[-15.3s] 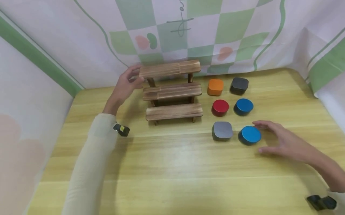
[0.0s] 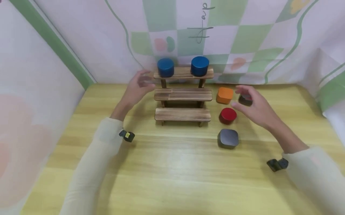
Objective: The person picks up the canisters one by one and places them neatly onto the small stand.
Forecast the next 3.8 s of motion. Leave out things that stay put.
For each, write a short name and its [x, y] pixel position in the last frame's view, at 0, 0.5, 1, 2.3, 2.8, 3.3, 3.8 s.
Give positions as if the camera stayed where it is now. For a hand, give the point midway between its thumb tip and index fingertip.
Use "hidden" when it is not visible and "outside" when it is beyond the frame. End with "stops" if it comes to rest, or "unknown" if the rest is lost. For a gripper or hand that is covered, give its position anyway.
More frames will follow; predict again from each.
silver-gray square canister: [228, 139] [228, 139] [228, 139] [228, 139] [228, 136] [228, 136] [224, 132]
left hand: [160, 78] [163, 86] [166, 92] stops
right hand: [241, 94] [247, 108] [256, 118] [242, 136] [240, 137] [239, 137] [235, 132]

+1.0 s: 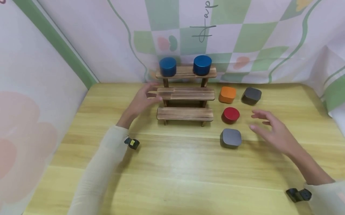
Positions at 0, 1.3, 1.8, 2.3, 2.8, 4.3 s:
silver-gray square canister: [231, 138] [231, 138] [230, 136] [230, 136] [226, 131] [181, 88]
right hand: [259, 118] [245, 136] [243, 137] [242, 137] [237, 132] [191, 88]

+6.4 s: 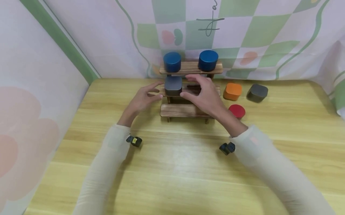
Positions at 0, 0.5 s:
right hand: [190, 85] [207, 88]

